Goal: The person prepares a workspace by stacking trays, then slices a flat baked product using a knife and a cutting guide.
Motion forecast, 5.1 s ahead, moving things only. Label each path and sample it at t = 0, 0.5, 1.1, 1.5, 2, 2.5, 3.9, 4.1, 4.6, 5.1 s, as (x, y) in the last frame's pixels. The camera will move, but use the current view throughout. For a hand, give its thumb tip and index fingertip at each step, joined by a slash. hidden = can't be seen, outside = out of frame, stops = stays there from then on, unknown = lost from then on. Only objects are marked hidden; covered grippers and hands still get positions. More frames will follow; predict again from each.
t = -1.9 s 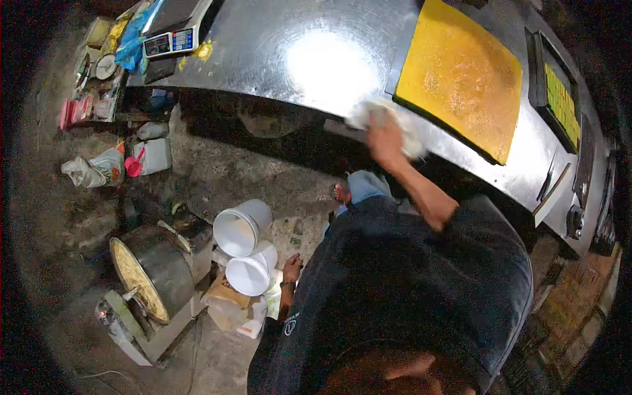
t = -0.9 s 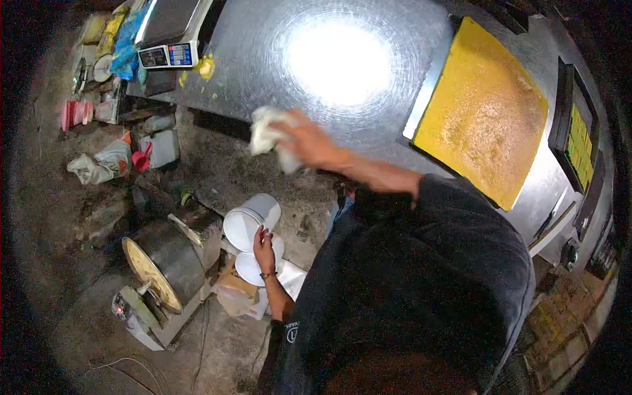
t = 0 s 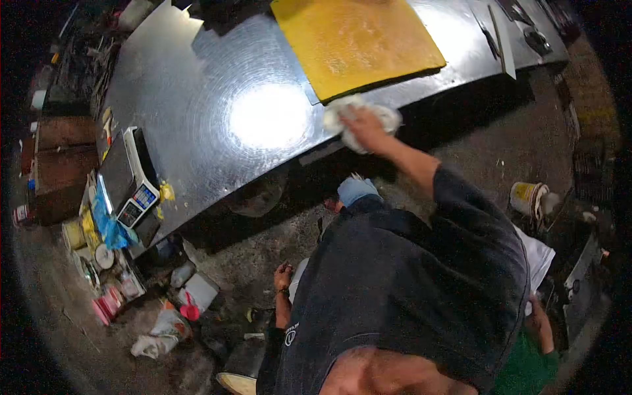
white wiping cloth: (361, 120) (346, 150) (490, 102) (469, 104) (483, 130) (485, 46) (525, 42) stops
long black-handled knife: (486, 35) (486, 35) (486, 35) (486, 35) (486, 35) (486, 35) (486, 35) (482, 23) (506, 42) (533, 54)
left hand: (288, 263)/(288, 260) (301, 235)/(295, 229) (319, 225)/(318, 228) (312, 130)/(302, 126) (305, 102)/(303, 102) (309, 108)/(312, 111) (478, 65)/(471, 67) (494, 55)/(488, 55) (482, 54)/(475, 52) (501, 30)/(490, 21)
right hand: (353, 126)/(341, 113) (335, 135)/(334, 130) (485, 88)/(485, 89) (475, 93)/(472, 87) (494, 113)/(493, 108) (487, 35)/(484, 29) (506, 34)/(507, 28) (492, 40)/(492, 37) (506, 62)/(515, 65) (533, 70)/(514, 62)

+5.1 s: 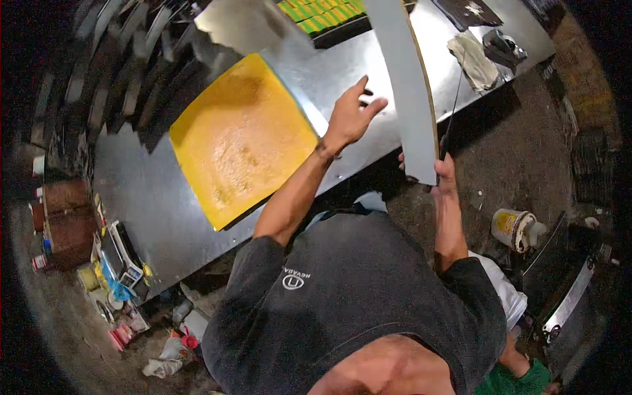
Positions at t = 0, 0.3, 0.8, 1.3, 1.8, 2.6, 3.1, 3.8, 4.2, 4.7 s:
long black-handled knife: (452, 114) (376, 147) (344, 127) (346, 114) (344, 121) (344, 120) (345, 122) (348, 124) (348, 125) (294, 83)
long white cutting guide: (410, 84) (323, 112) (275, 118) (280, 110) (283, 112) (280, 112) (280, 112) (282, 114) (281, 114) (271, 114)
left hand: (378, 101)/(368, 84) (292, 107)/(296, 107) (261, 116)/(261, 117) (265, 109)/(264, 114) (273, 84)/(246, 76) (276, 83)/(253, 67) (277, 82)/(253, 66) (279, 82)/(253, 67) (276, 91)/(251, 65) (272, 102)/(249, 69)
right hand: (432, 160)/(412, 141) (366, 174)/(356, 166) (315, 178)/(329, 177) (322, 159)/(335, 158) (322, 161)/(334, 160) (321, 162)/(334, 162) (321, 163)/(334, 161) (322, 160)/(334, 161) (323, 160)/(334, 161) (313, 120)/(314, 104)

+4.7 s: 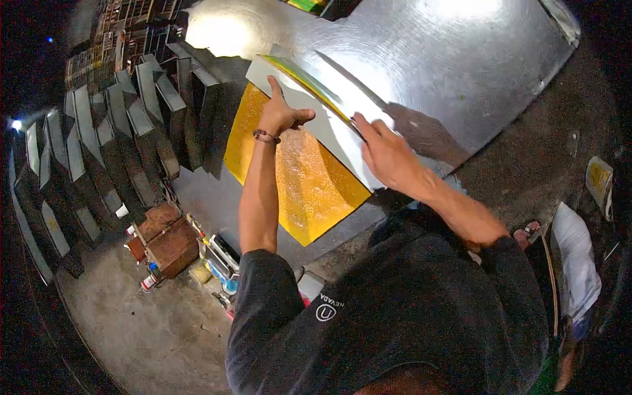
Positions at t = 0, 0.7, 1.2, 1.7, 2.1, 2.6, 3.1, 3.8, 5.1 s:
long black-handled knife: (321, 97) (297, 79) (291, 79) (298, 84) (299, 84) (330, 107) (344, 118) (388, 163) (317, 99)
green and yellow cake strip: hidden hidden hidden hidden hidden hidden (316, 90) (337, 106) (327, 92)
right hand: (365, 146)/(360, 118) (316, 105)/(313, 87) (309, 97)/(307, 84) (316, 102)/(314, 91) (324, 109)/(322, 97) (355, 137)/(350, 120) (377, 158)/(370, 135) (412, 201)/(407, 176) (349, 136)/(342, 111)

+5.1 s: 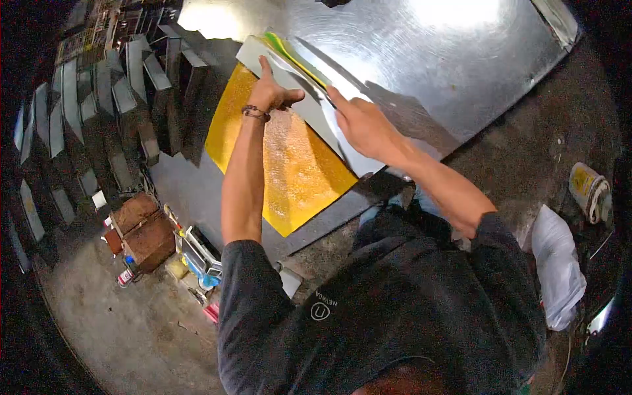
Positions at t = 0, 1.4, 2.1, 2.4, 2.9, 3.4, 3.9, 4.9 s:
yellow cake slab on a metal sheet: (287, 144) (287, 144) (287, 144) (287, 144) (287, 144) (287, 144) (284, 144) (289, 130)
long black-handled knife: (311, 77) (363, 123) (306, 70) (367, 108) (426, 135) (363, 94) (360, 69) (311, 232)
long white cutting guide: (312, 107) (315, 107) (311, 106) (314, 106) (319, 107) (310, 111) (303, 115) (336, 175)
green and yellow cake strip: (318, 76) (341, 74) (330, 38) (339, 53) (365, 51) (374, 45) stops
left hand: (303, 95)/(256, 60) (302, 95)/(257, 61) (303, 96)/(258, 64) (303, 94)/(259, 62) (302, 95)/(259, 68) (261, 190)/(250, 189) (273, 236)/(284, 234) (206, 154)/(204, 152)
right hand: (341, 116)/(335, 91) (396, 160)/(389, 133) (330, 82)/(325, 68) (394, 137)/(386, 112) (443, 179)/(439, 156) (403, 141)/(402, 126) (391, 129)/(395, 120) (324, 268)/(320, 261)

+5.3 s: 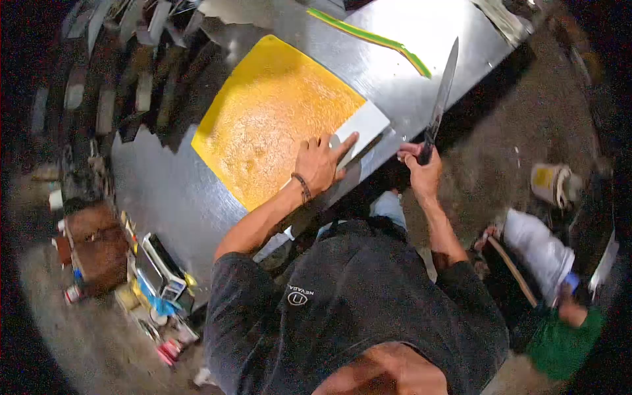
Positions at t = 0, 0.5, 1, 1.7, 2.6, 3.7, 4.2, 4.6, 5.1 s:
long black-handled knife: (440, 102) (376, 89) (383, 86) (380, 89) (379, 88) (321, 44) (342, 56) (343, 56) (311, 46)
long white cutting guide: (331, 163) (324, 78) (328, 70) (329, 71) (334, 76) (317, 81) (328, 69) (327, 71) (319, 80)
left hand: (344, 171)/(357, 134) (296, 54)/(259, 50) (305, 51)/(270, 44) (307, 53)/(272, 46) (307, 53)/(270, 46) (312, 71)/(269, 50) (313, 56)/(270, 48) (308, 61)/(267, 49) (312, 72)/(269, 47)
right hand: (408, 154)/(411, 148) (389, 147)/(392, 135) (383, 133)/(394, 128) (381, 135)/(392, 131) (382, 131)/(387, 127) (341, 69)/(341, 60) (363, 97)/(366, 79) (363, 96)/(366, 79) (327, 62)/(322, 56)

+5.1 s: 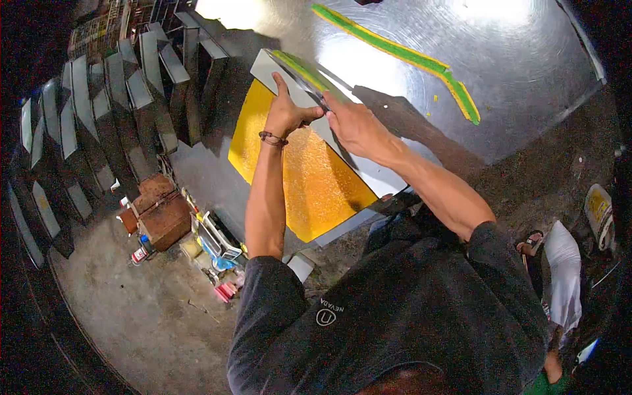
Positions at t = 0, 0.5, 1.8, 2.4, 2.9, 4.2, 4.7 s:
long black-handled knife: (311, 89) (307, 86) (307, 83) (320, 91) (334, 99) (391, 152) (403, 166)
right hand: (331, 115)/(328, 97) (324, 104)/(320, 92) (322, 99)/(322, 96) (343, 117)/(341, 109) (362, 136)/(357, 122) (419, 206)/(417, 185) (428, 215)/(425, 193)

